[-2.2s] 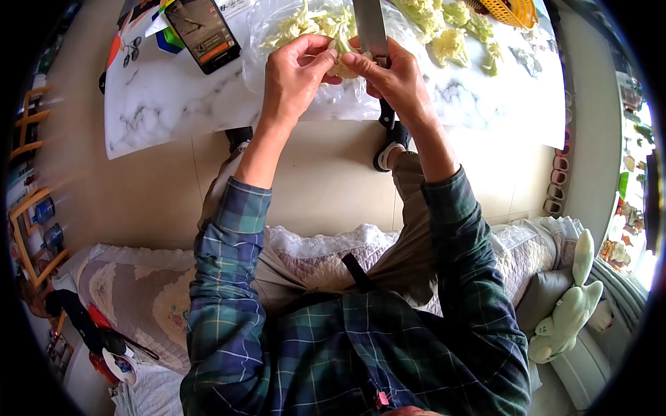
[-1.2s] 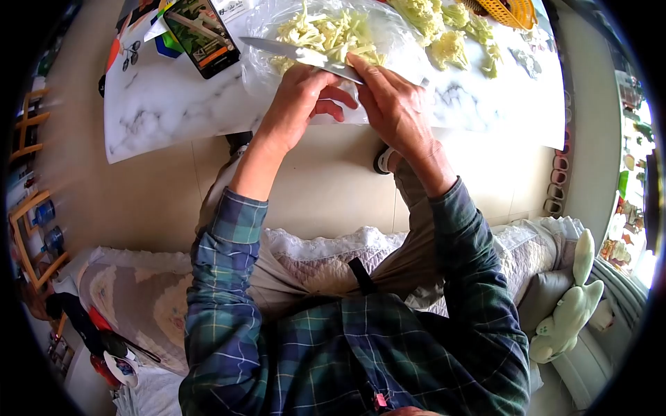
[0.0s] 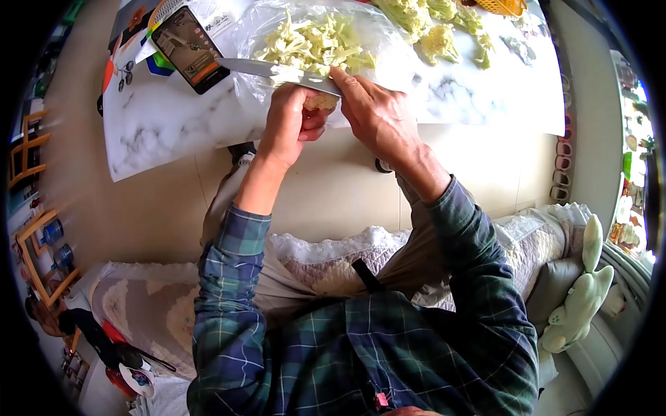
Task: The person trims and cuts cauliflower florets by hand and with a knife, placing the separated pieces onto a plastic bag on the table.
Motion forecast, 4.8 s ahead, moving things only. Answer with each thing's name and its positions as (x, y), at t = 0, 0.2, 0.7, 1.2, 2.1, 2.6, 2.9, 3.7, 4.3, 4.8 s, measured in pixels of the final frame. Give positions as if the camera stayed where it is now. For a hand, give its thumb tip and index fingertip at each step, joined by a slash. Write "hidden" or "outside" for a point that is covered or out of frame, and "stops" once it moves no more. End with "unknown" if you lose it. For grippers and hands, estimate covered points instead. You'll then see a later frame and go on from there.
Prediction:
black-handled kitchen knife: (304, 78) (310, 78) (351, 49) (373, 42) (376, 42) (376, 40) (379, 36) (361, 46) (369, 46) (356, 35)
cauliflower floret: (318, 99) (315, 99) (320, 72) (329, 64) (353, 67) (346, 57) (348, 55) (331, 62) (339, 59) (320, 58)
left hand: (314, 87)/(319, 99) (309, 86)/(314, 97) (316, 63)/(331, 65) (305, 56)/(325, 57) (299, 66)/(304, 48) (302, 59)/(312, 33) (298, 55)/(299, 36) (338, 61)/(331, 55) (310, 48)/(303, 24) (327, 60)/(318, 58)
right hand: (345, 99)/(337, 71) (351, 98)/(342, 72) (339, 75)/(340, 67) (347, 63)/(348, 64) (363, 66)/(364, 66) (359, 55)/(364, 62) (371, 44)/(359, 46) (337, 66)/(340, 56) (354, 59)/(350, 56) (358, 46)/(346, 54)

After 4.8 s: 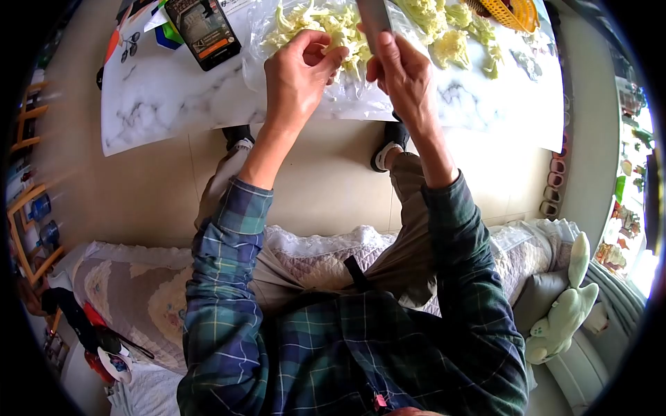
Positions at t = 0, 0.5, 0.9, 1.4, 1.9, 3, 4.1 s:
black-handled kitchen knife: (377, 28) (364, 30) (360, 32) (358, 31) (355, 31) (359, 27) (386, 22)
left hand: (344, 49)/(334, 46) (342, 53)/(330, 44) (342, 55)/(331, 51) (341, 51)/(333, 47) (342, 52)/(336, 47) (333, 47)/(333, 39) (310, 33)/(313, 28)
right hand: (379, 38)/(364, 45) (366, 44)/(364, 69) (360, 45)/(361, 70) (358, 43)/(356, 56) (355, 43)/(353, 50) (362, 49)/(358, 45) (389, 22)/(365, 33)

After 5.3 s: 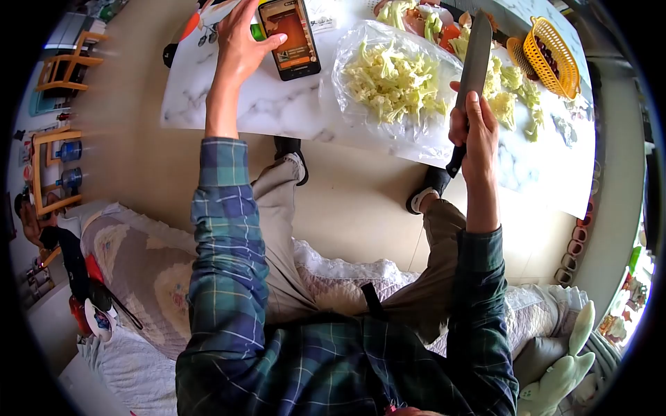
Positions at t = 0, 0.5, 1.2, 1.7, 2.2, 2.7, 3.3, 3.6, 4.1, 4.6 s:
black-handled kitchen knife: (471, 85) (491, 88) (553, 127) (564, 143) (464, 99) (427, 87) (379, 114) (383, 110) (419, 101) (390, 113)
cauliflower floret: (503, 108) (503, 108) (503, 108) (512, 110) (427, 140) (398, 121) (385, 142) (388, 149) (385, 138) (387, 146)
left hand: (284, 33)/outside (249, 18)/(248, 3) (491, 51)/(501, 43) (502, 114)/(515, 102) (428, 111)/(439, 121) (416, 149)/(418, 133) (395, 125)/(399, 131) (398, 132)/(401, 140) (391, 136)/(390, 138) (394, 136)/(396, 142)
right hand: (473, 93)/(452, 87) (492, 95)/(470, 88) (553, 124)/(544, 113) (567, 140)/(562, 130) (463, 122)/(449, 93) (425, 110)/(412, 98) (406, 140)/(406, 104) (409, 138)/(415, 101) (441, 135)/(441, 106) (418, 141)/(418, 113)

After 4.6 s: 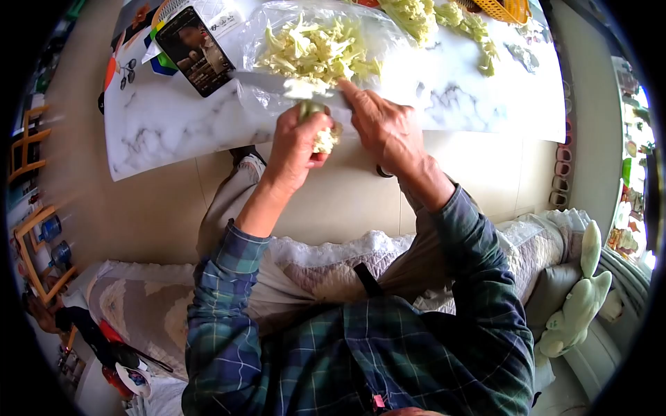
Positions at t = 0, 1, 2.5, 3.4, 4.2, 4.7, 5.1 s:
black-handled kitchen knife: (314, 93) (337, 82) (314, 100) (312, 110) (355, 70) (372, 52) (362, 37)
cauliflower floret: (321, 130) (316, 122) (331, 136) (333, 136) (335, 122) (345, 105) (339, 79)
left hand: (325, 116)/(329, 122) (322, 112)/(323, 120) (335, 117)/(338, 121) (336, 117)/(338, 118) (348, 120)/(351, 114) (331, 87)/(344, 75) (355, 76)/(332, 73)
right hand: (355, 113)/(345, 82) (373, 110)/(365, 83) (351, 119)/(345, 88) (354, 120)/(344, 92) (348, 104)/(348, 104) (355, 84)/(357, 90) (343, 77)/(346, 75)

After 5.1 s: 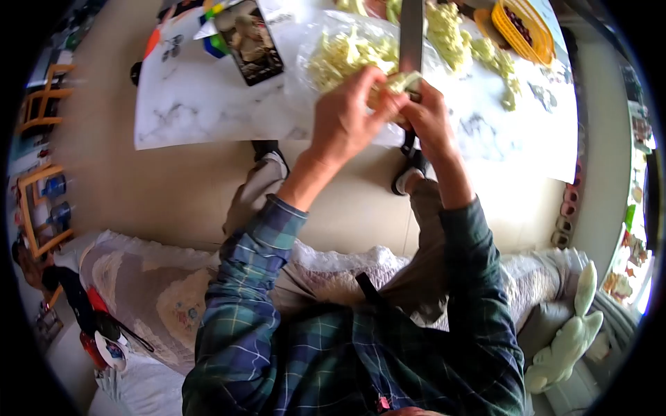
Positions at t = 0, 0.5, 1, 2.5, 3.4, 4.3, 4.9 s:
black-handled kitchen knife: (410, 60) (418, 66) (407, 67) (354, 98) (346, 107) (379, 91) (406, 72)
cauliflower floret: (389, 94) (398, 99) (377, 84) (354, 110) (346, 117) (350, 102) (364, 83)
left hand: (401, 94)/(380, 87) (384, 79)/(363, 38) (408, 107)/(380, 69) (373, 108)/(371, 98) (365, 114)/(359, 96) (361, 110)/(355, 93) (360, 81)/(358, 61)
right hand: (389, 93)/(390, 91) (394, 93)/(396, 92) (393, 74)/(386, 86) (384, 120)/(384, 89) (375, 130)/(373, 100) (406, 118)/(400, 95) (373, 94)/(381, 83)

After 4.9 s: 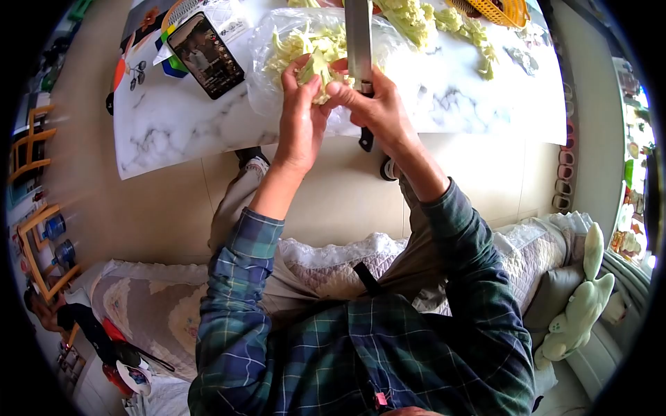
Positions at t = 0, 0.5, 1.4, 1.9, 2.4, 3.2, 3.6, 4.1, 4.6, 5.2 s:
black-handled kitchen knife: (360, 57) (349, 50) (363, 48) (373, 49) (374, 52) (386, 42) (384, 41) (366, 40) (365, 42) (361, 42)
cauliflower floret: (318, 77) (315, 64) (332, 74) (343, 75) (349, 79) (344, 72) (310, 102) (344, 65) (339, 67) (336, 69)
left hand: (313, 75)/(311, 54) (311, 69)/(309, 51) (313, 65)/(314, 60) (327, 63)/(312, 51) (310, 59)/(306, 50) (325, 71)/(325, 65) (286, 50)/(314, 84) (342, 71)/(339, 62) (326, 70)/(329, 59) (324, 73)/(323, 63)
right hand: (327, 87)/(338, 73) (318, 77)/(325, 59) (343, 79)/(341, 62) (350, 74)/(350, 59) (360, 73)/(353, 63) (366, 61)/(363, 47) (372, 45)/(359, 47) (359, 45)/(336, 55) (368, 45)/(341, 50) (361, 50)/(338, 56)

